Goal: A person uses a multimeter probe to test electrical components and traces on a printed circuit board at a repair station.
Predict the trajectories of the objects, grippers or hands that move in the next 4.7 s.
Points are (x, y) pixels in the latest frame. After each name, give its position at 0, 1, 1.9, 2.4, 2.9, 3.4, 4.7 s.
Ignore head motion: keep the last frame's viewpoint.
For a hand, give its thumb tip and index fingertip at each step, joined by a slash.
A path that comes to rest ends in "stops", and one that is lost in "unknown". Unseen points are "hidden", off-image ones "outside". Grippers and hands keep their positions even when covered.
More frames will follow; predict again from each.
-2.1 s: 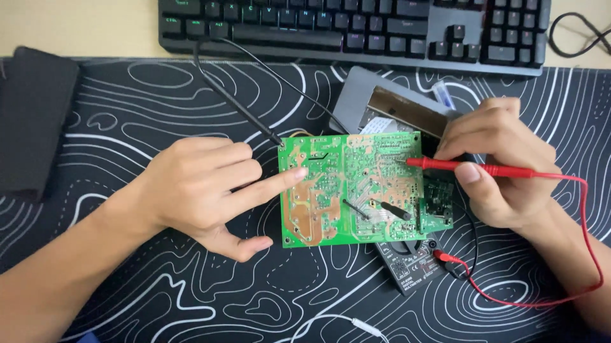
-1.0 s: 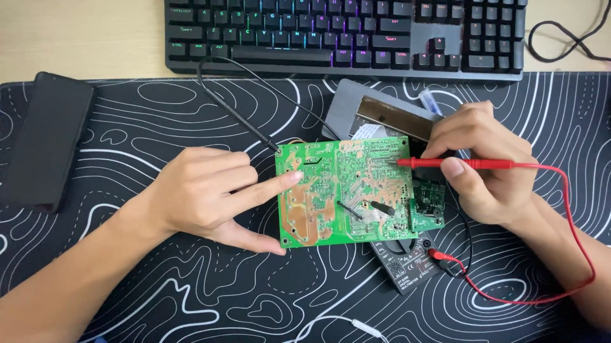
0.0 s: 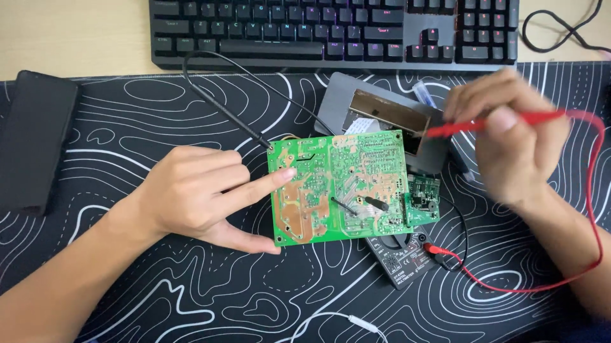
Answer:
red multimeter probe: (487, 123) (484, 126) (450, 144) (433, 163) (430, 157) (446, 147) (448, 146)
right hand: (496, 112)/(465, 119) (488, 112)/(456, 120) (443, 129)/(424, 139) (419, 165)/(410, 148) (419, 156)/(408, 144) (438, 134)/(423, 140) (439, 135)/(423, 139)

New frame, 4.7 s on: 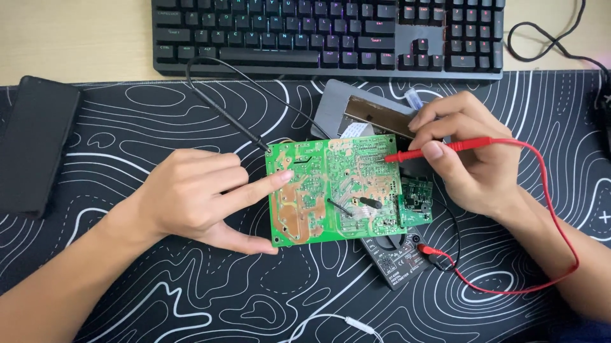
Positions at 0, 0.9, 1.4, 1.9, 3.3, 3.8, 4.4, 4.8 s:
red multimeter probe: (438, 150) (424, 177) (495, 96) (467, 104) (434, 166) (433, 168) (434, 169) (427, 172)
right hand: (429, 139)/(415, 143) (411, 173)/(400, 174) (502, 77)/(476, 93) (464, 91)/(449, 98) (398, 176)/(401, 160) (397, 174)/(393, 159) (397, 173)/(392, 160) (393, 177)/(384, 159)

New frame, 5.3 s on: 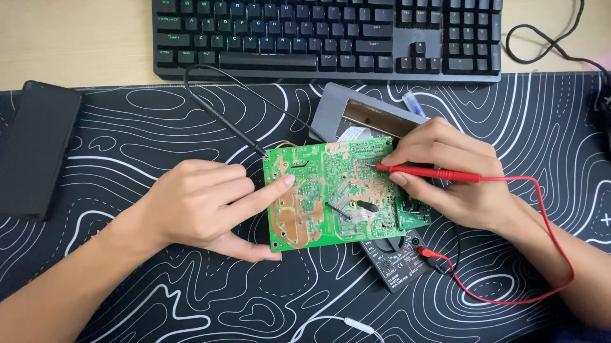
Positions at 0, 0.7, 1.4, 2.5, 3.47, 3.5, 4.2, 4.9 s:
red multimeter probe: (429, 172) (430, 171) (413, 168) (426, 165) (429, 164) (429, 164) (433, 163) (430, 171)
right hand: (393, 177)/(386, 161) (393, 175)/(391, 158) (381, 166)/(373, 153) (392, 168)/(386, 152) (395, 166)/(388, 151) (395, 166)/(387, 151) (398, 164)/(390, 149) (395, 171)/(387, 158)

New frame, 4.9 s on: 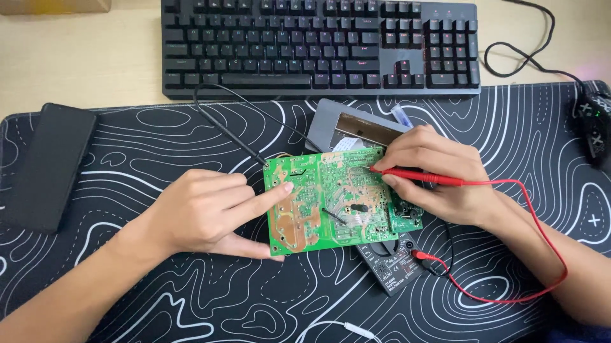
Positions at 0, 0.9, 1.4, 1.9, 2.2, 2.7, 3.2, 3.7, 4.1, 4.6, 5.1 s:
green printed circuit board: (328, 201) (327, 194) (341, 181) (339, 181) (335, 186) (333, 188) (333, 191) stops
left hand: (279, 254)/(285, 186) (284, 268)/(288, 186) (378, 212)/(362, 200) (383, 204)/(365, 200) (378, 211)/(361, 208) (383, 207)/(363, 199) (384, 209)/(358, 205) (377, 203)/(370, 201) stops
right hand: (386, 177)/(378, 166) (387, 188)/(382, 183) (385, 189)/(377, 178) (384, 180)/(376, 175) (380, 178)/(376, 179) (382, 184)/(376, 177) (374, 184)/(368, 172) (375, 179)/(373, 177) (377, 178)/(375, 179) (382, 175)/(379, 174) (381, 171)/(376, 170)

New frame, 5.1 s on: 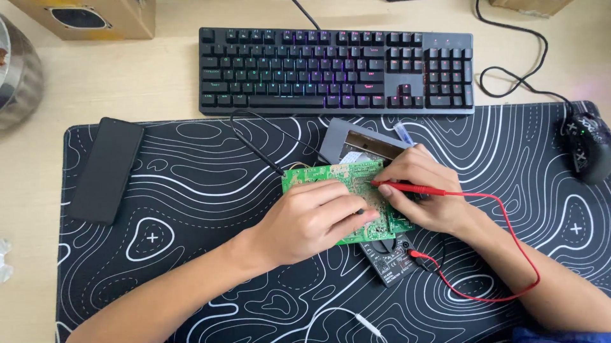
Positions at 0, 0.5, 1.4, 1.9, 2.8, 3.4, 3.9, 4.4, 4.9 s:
left hand: (370, 210)/(365, 210) (367, 217)/(355, 202) (353, 263)/(366, 212) (348, 255)/(365, 212) (340, 253)/(359, 210) (345, 259)/(369, 215) (365, 211)/(363, 210) (365, 212)/(359, 207) (326, 238)/(322, 212)
right hand: (378, 185)/(374, 183) (384, 182)/(380, 176) (382, 187)/(378, 177) (376, 192)/(371, 180) (379, 187)/(380, 181) (392, 185)/(379, 183) (391, 186)/(380, 184) (399, 181)/(390, 181) (387, 181)/(378, 177)

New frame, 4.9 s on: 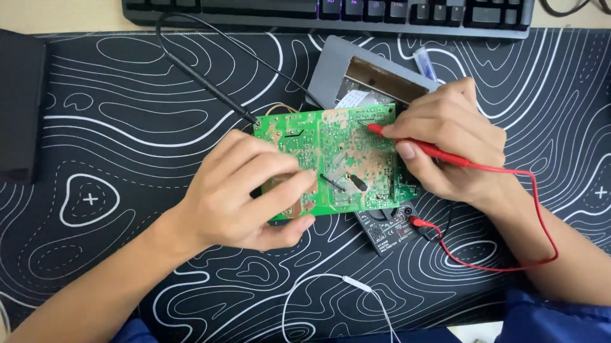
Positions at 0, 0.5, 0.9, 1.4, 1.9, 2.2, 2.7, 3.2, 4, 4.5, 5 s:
red multimeter probe: (419, 146) (423, 145) (423, 142) (420, 140) (417, 139) (436, 135) (434, 139) (447, 135) (444, 140) stops
left hand: (312, 216)/(309, 180) (276, 205)/(273, 160) (289, 154)/(241, 192) (282, 146)/(244, 181) (285, 143)/(239, 183) (283, 144)/(239, 184) (283, 145)/(238, 177) (283, 143)/(246, 174) (281, 144)/(251, 175) (278, 142)/(265, 160) (278, 142)/(260, 167)
right hand: (402, 138)/(389, 131) (405, 136)/(395, 129) (405, 135)/(393, 127) (406, 135)/(392, 129) (403, 133)/(389, 129) (421, 126)/(405, 126) (420, 130)/(404, 123) (435, 125)/(420, 124) (438, 131)/(420, 125) stops

